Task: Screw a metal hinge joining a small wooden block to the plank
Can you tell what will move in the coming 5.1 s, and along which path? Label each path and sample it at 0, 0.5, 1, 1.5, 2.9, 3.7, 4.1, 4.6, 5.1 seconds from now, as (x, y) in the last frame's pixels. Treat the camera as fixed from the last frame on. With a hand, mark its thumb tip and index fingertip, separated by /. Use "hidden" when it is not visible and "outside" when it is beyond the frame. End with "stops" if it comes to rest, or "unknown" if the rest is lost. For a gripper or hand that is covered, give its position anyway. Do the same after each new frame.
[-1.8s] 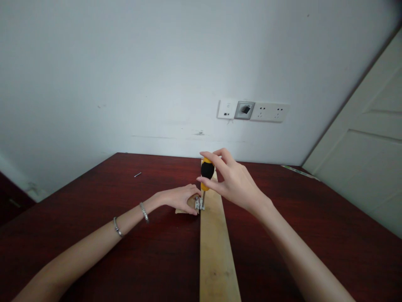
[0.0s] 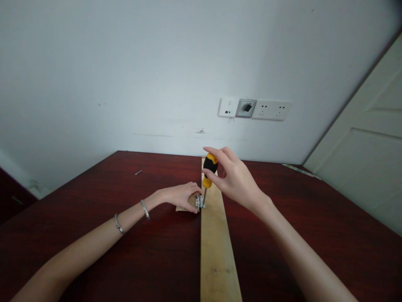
yellow and black screwdriver: (209, 174) (208, 174) (206, 176) (209, 176) (220, 187) (219, 190) stops
right hand: (207, 171)/(203, 151) (208, 171)/(202, 149) (206, 173)/(201, 153) (207, 172)/(200, 155) (216, 172)/(214, 167) (215, 176)/(212, 172) stops

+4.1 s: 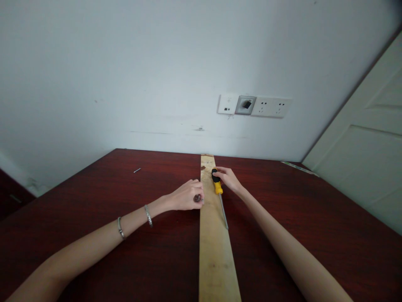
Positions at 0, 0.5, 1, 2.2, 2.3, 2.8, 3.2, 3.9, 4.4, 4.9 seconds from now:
silver screw: hidden hidden (203, 201) hidden hidden hidden hidden hidden (122, 174) (122, 174)
left hand: (202, 203)/(200, 203) (203, 202)/(202, 202) (204, 201)/(202, 202) (125, 170)/(127, 170) (124, 172)/(125, 173) (124, 173)/(126, 176) (125, 174)/(127, 175) (169, 161)/(169, 161) (185, 193)/(189, 190) (186, 196)/(187, 194)

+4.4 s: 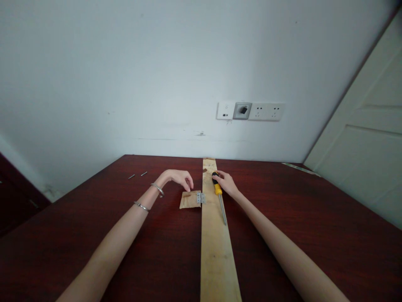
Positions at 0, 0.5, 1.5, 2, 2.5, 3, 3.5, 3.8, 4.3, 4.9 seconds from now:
yellow and black screwdriver: (218, 190) (218, 189) (218, 189) (229, 164) (242, 146) (231, 144) (218, 143) (219, 144) (217, 145) (216, 146)
small wooden block with metal hinge: (191, 200) (191, 200) (192, 190) (195, 185) (198, 192) (200, 185) stops
left hand: (188, 193)/(192, 191) (189, 196)/(190, 194) (192, 184)/(192, 183) (196, 180)/(193, 183) (203, 184)/(198, 188) (202, 177)/(199, 180) stops
right hand: (213, 176)/(212, 174) (213, 176)/(212, 174) (214, 176)/(212, 174) (227, 149)/(229, 142) (245, 133)/(259, 111) (235, 133)/(246, 112) (220, 132)/(227, 113) (222, 134)/(228, 114) (220, 135)/(225, 116) (218, 136)/(223, 116)

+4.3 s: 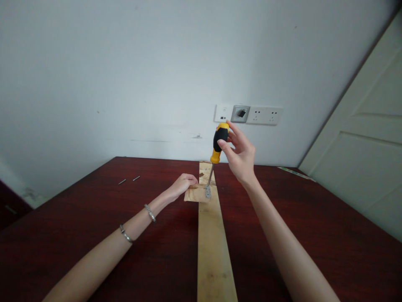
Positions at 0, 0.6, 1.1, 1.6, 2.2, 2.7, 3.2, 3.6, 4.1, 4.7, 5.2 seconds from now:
right hand: (220, 142)/(225, 121) (218, 143)/(223, 121) (213, 145)/(220, 125) (213, 145)/(221, 127) (213, 145)/(221, 127) (214, 145)/(219, 125) (216, 144)/(219, 125) (218, 143)/(220, 124) (213, 146)/(219, 126) (217, 147)/(214, 130) (215, 149)/(215, 130)

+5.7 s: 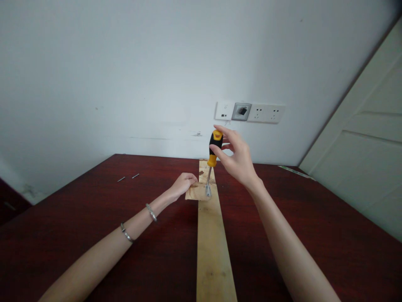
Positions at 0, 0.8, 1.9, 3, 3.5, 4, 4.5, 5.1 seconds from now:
yellow and black screwdriver: (213, 156) (215, 155) (213, 158) (213, 157) (212, 156) (217, 154) (218, 153) (223, 151)
right hand: (214, 148)/(213, 128) (215, 147)/(214, 130) (211, 150)/(210, 133) (212, 150)/(214, 130) (213, 149)/(213, 129) (217, 148)/(219, 125) (218, 145)/(222, 122) (226, 143)/(234, 118)

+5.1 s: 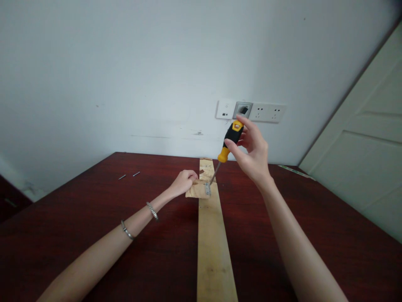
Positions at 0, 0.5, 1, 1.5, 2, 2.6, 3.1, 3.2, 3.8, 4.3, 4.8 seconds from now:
yellow and black screwdriver: (226, 150) (226, 181) (212, 204) stops
small wooden block with metal hinge: (198, 190) (194, 183) (193, 182) (194, 184) (195, 186) (196, 188) stops
right hand: (228, 141)/(236, 117) (220, 165)/(219, 154) (207, 189)/(207, 184) (209, 182)/(208, 180) (210, 178)/(208, 179) (208, 181)/(209, 181) (211, 180)/(210, 181) (211, 181)/(209, 182) (211, 186)/(203, 179) (210, 184)/(203, 175) (211, 185)/(203, 174)

